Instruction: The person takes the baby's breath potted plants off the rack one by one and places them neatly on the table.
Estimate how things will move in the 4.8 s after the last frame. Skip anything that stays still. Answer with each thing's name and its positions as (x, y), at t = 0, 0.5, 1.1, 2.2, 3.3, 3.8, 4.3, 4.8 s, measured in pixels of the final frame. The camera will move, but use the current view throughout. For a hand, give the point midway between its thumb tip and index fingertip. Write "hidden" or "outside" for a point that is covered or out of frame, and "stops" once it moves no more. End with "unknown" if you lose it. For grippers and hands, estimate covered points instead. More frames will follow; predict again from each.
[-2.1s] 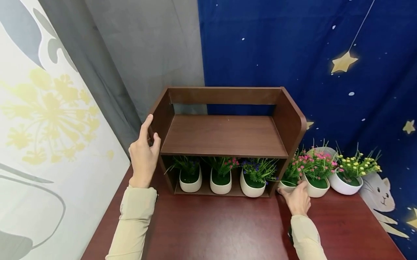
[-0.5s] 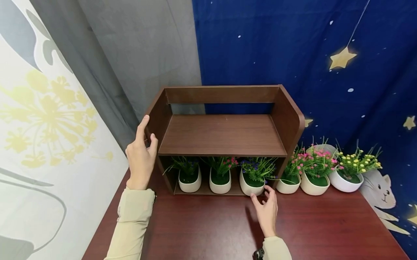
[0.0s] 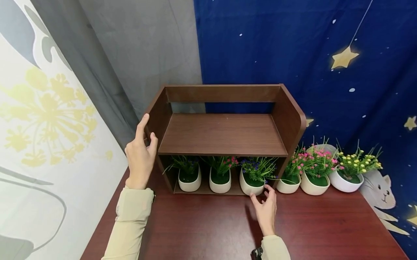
purple-flowered plant with long grass in white pot: (254, 177) (254, 177) (254, 176) (255, 177) (258, 184) (266, 192) (278, 204) (289, 207)
right hand: (255, 190) (255, 188) (253, 186) (251, 185) (255, 196) (262, 207) (274, 222) (286, 225)

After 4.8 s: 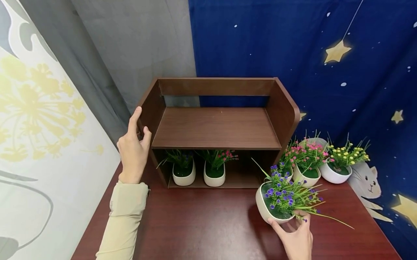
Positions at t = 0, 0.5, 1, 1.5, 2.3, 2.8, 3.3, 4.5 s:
purple-flowered plant with long grass in white pot: (282, 199) (303, 204) (330, 205) (349, 196) (355, 197) stops
right hand: (279, 217) (302, 220) (328, 216) (347, 210) (350, 210) (353, 210) (355, 212) unknown

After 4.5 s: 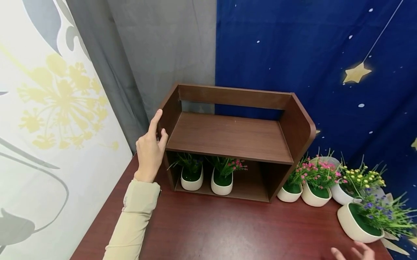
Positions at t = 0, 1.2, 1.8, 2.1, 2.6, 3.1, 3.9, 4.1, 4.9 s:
pink-flowered plant in white pot: (223, 176) (225, 177) (224, 176) (223, 177) (232, 188) (243, 210) (308, 223) (325, 222) (331, 214)

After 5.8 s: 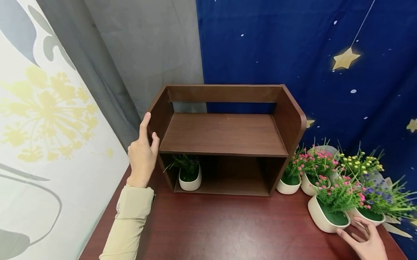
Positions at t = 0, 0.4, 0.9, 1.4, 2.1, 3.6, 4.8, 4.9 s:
purple-flowered plant in white pot with lettering: (189, 173) (189, 173) (189, 173) (189, 173) (189, 173) (199, 188) (277, 207) (280, 207)
right hand: (345, 221) (351, 234) (299, 235) (223, 201) (194, 179) (203, 202) (282, 226) (285, 226)

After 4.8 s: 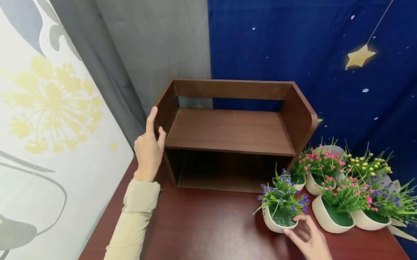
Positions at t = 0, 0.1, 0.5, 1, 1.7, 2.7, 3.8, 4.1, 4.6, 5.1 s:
purple-flowered plant in white pot with lettering: (282, 207) (285, 207) (295, 208) (306, 210) (311, 207) (307, 207) stops
right hand: (286, 225) (289, 225) (299, 226) (307, 228) (313, 225) (309, 226) stops

